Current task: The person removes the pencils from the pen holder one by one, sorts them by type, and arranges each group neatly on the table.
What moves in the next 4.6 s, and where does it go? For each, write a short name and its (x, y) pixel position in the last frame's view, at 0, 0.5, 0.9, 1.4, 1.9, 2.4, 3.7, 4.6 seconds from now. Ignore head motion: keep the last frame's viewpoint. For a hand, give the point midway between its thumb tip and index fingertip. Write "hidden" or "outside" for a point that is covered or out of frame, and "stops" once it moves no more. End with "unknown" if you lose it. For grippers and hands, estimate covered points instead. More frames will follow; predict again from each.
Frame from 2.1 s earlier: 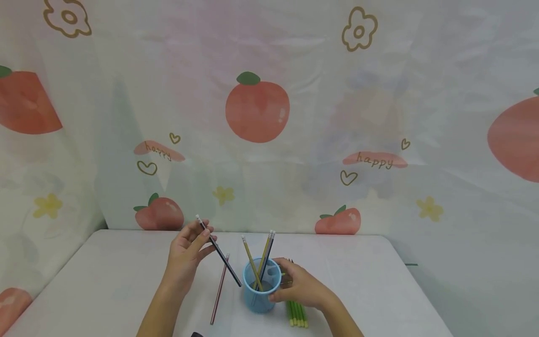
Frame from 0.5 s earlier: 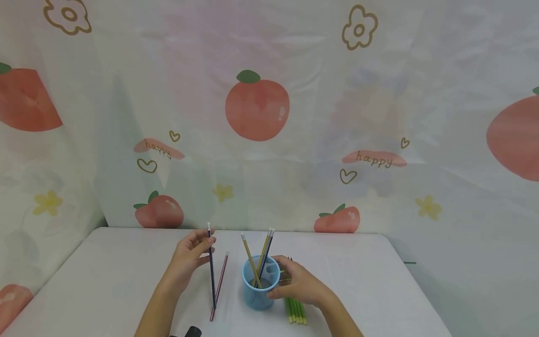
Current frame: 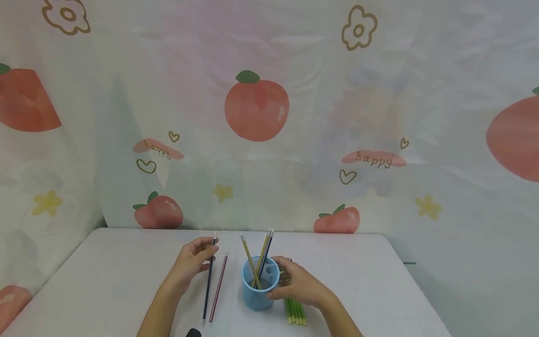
dark blue striped pencil: (210, 276) (208, 280) (209, 283) (211, 285) (216, 287) stops
left hand: (228, 243) (227, 249) (227, 255) (227, 259) (228, 256) (235, 248) (252, 249) (254, 252)

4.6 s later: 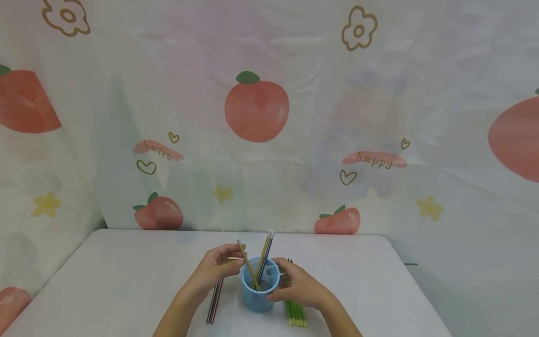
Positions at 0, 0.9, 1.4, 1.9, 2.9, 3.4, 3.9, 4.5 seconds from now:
yellow pencil: (249, 266) (244, 265) (238, 261) (236, 259) (220, 249) (213, 251) (210, 254) (207, 260)
left hand: (254, 253) (250, 256) (242, 249) (240, 245) (223, 232) (218, 228) (216, 229) (217, 233)

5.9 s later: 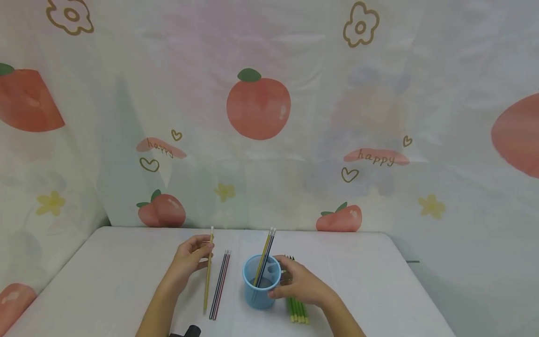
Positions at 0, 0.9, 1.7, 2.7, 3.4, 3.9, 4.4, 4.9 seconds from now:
yellow pencil: (209, 271) (212, 278) (215, 286) stops
yellow pencil: (264, 256) (264, 256) (264, 256) (264, 256) (264, 256) (256, 256) (252, 255) (245, 251)
left hand: (223, 240) (228, 251) (228, 256) (246, 243) (277, 260) (270, 253) (265, 250) (257, 243)

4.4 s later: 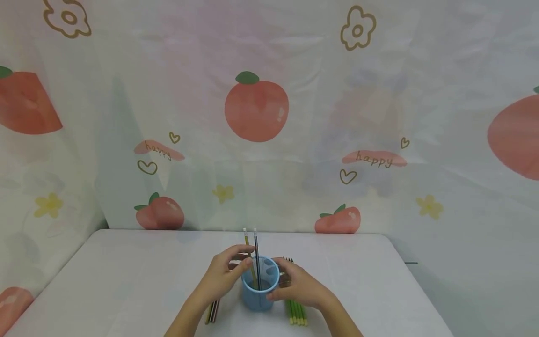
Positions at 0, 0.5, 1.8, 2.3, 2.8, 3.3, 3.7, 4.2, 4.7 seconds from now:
yellow pencil: (250, 257) (243, 253) (232, 244) (224, 245) (215, 243) (208, 245) (208, 248) (206, 251) (206, 259)
left hand: (264, 253) (255, 246) (242, 235) (231, 231) (218, 223) (215, 223) (217, 226) (216, 229) (219, 235)

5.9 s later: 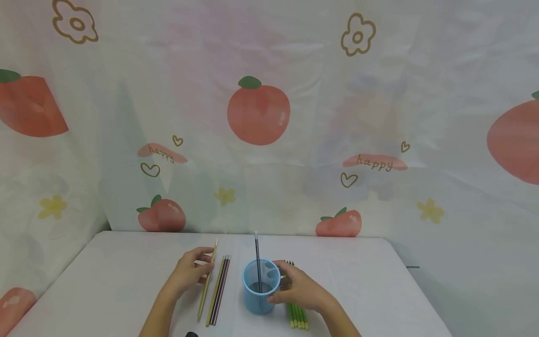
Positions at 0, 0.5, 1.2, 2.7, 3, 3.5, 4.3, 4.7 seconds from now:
yellow pencil: (207, 281) (209, 290) stops
black striped pencil: (259, 261) (259, 261) (259, 261) (259, 261) (256, 261) (251, 257) (237, 248) (228, 250)
left hand: (225, 257) (226, 265) (227, 265) (270, 264) (269, 262) (262, 251) (246, 241) (238, 238)

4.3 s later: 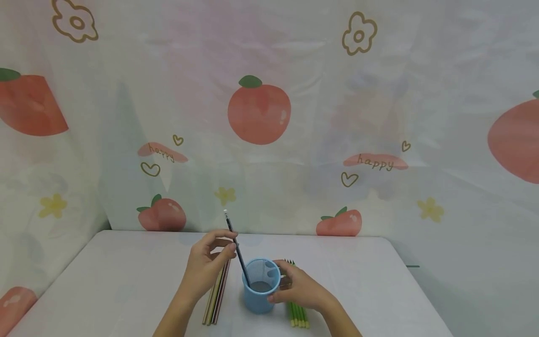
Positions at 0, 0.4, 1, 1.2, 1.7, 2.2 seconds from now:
black striped pencil: (237, 248) (229, 250) (221, 248) (217, 249) (211, 258) (207, 274)
left hand: (247, 241) (239, 238) (227, 228) (225, 230) (222, 237) (223, 251)

